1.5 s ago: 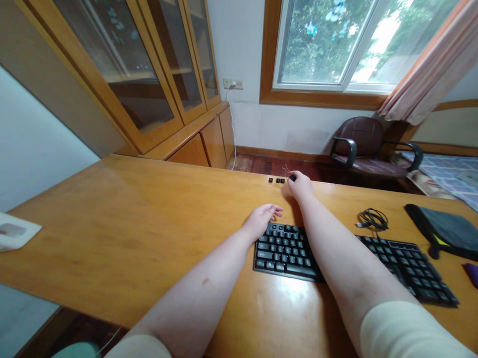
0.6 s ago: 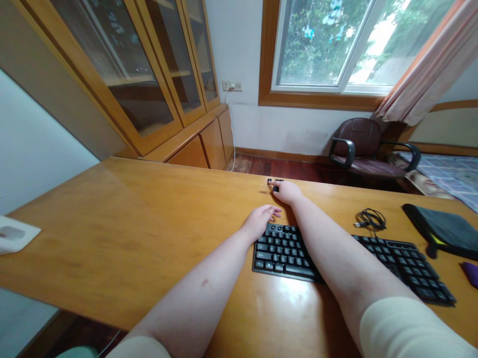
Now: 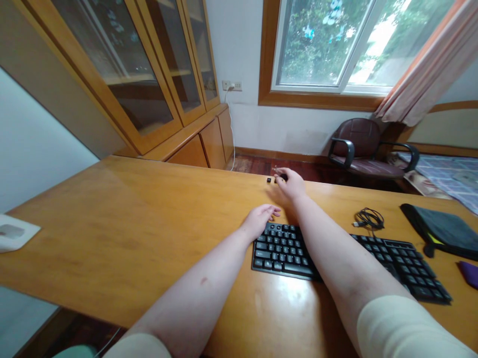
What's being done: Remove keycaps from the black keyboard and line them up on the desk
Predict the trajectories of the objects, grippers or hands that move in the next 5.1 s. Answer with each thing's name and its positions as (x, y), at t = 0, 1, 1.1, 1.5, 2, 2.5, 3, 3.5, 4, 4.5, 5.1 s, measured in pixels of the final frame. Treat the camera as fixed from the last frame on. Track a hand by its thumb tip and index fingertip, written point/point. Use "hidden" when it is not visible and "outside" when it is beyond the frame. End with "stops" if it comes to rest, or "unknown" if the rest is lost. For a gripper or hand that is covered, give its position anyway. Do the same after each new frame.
black wire keycap puller: (283, 176) (298, 208) (297, 208) (296, 207) (294, 207) (287, 216) (292, 211) (292, 211) (294, 210) (302, 204) (299, 208)
left hand: (274, 207)/(280, 212) (287, 230)/(278, 215) (289, 233)/(279, 216) (296, 227)/(289, 218) (294, 229)/(292, 221) (288, 224)/(288, 223) (291, 225)/(289, 222) (291, 226)/(289, 222) (291, 225)/(288, 221) (290, 218)/(290, 212) (291, 218)/(293, 214)
right hand: (279, 176)/(278, 171) (295, 212)/(294, 210) (294, 213)/(294, 211) (295, 211)/(294, 212) (293, 211)/(292, 214) (288, 221)/(287, 222) (289, 215)/(294, 220) (289, 214)/(294, 221) (291, 214)/(294, 221) (298, 208)/(294, 209) (296, 212)/(291, 212)

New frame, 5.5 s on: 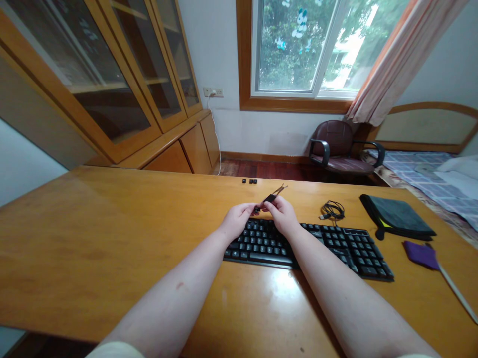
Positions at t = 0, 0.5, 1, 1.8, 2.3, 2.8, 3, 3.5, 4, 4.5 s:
black wire keycap puller: (270, 199) (273, 203) (278, 200) (269, 205) (275, 168) (265, 178) stops
black keycap: (257, 209) (254, 207) (254, 206) (258, 205) (266, 170) (261, 181) stops
left hand: (255, 207)/(261, 207) (253, 203)/(256, 206) (252, 204)/(255, 201) (250, 204)/(249, 195) (229, 197)/(230, 194) stops
right hand: (265, 203)/(262, 204) (264, 207)/(260, 208) (272, 201)/(264, 198) (260, 209)/(257, 204) (266, 173)/(267, 170) (261, 182)/(261, 180) stops

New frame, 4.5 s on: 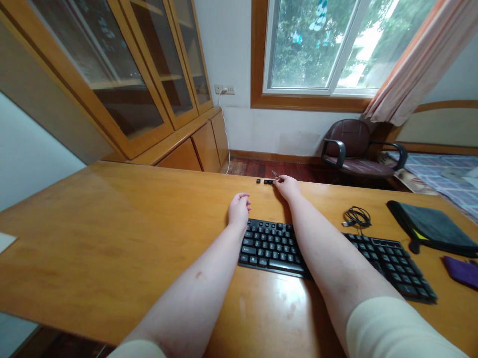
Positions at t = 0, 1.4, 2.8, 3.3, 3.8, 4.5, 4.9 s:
black wire keycap puller: (280, 179) (276, 181) (281, 181) (281, 181) (281, 181) (292, 191) (301, 201)

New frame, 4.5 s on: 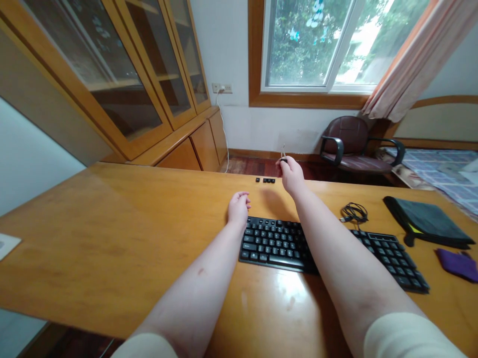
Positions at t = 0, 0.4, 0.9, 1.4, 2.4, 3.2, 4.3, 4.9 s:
black wire keycap puller: (290, 188) (299, 197) (286, 202) (282, 205) (287, 207) (293, 202) (299, 198) hidden
left hand: (245, 196)/(247, 194) (247, 196)/(250, 195) (284, 226)/(281, 219) (283, 224)/(279, 220) (282, 223)/(280, 220) (280, 218)/(280, 212) (283, 220)/(284, 210) (275, 214)/(278, 211)

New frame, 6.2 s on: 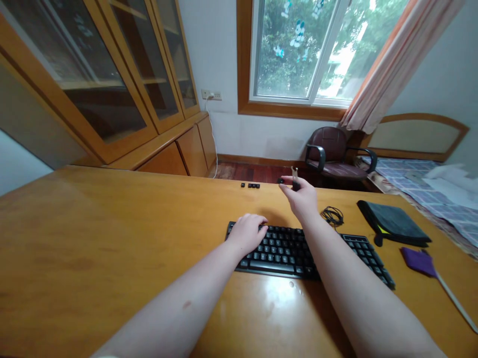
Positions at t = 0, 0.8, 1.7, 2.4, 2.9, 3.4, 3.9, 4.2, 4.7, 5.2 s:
black wire keycap puller: (296, 184) (269, 183) (267, 183) (266, 183) (267, 183) (284, 162) (284, 204) (282, 207) (273, 216) (277, 214)
black keycap: (281, 181) (265, 186) stops
left hand: (267, 227)/(269, 224) (267, 226)/(268, 225) (267, 227)/(268, 226) (267, 226)/(267, 226) (267, 227)/(268, 226) (267, 227)/(268, 226) (278, 235)/(272, 227) (278, 234)/(271, 221) (274, 229)/(270, 227) (275, 229)/(274, 227)
right hand: (281, 184)/(281, 178) (267, 187)/(265, 185) (264, 187)/(263, 185) (264, 188)/(263, 185) (264, 188)/(263, 185) (284, 168)/(275, 162) (280, 207)/(279, 205) (279, 209)/(279, 207) (271, 219)/(271, 220) (274, 217)/(276, 222)

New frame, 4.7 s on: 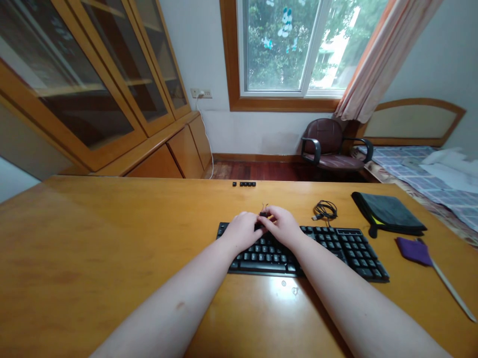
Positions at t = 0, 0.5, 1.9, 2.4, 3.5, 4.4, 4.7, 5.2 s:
black wire keycap puller: (263, 215) (267, 212) (281, 202) (284, 204) (277, 202) (267, 180) stops
black keycap: hidden hidden (258, 214) (256, 209) (270, 202) (262, 184) stops
left hand: (265, 228)/(261, 226) (266, 228)/(265, 226) (266, 219)/(266, 212) (261, 212)/(260, 207) (265, 220)/(264, 207) (270, 229)/(270, 226) stops
right hand: (260, 218)/(261, 219) (264, 216)/(267, 221) (275, 204)/(273, 207) (278, 206)/(275, 208) (271, 206)/(270, 201) (262, 185)/(262, 182) stops

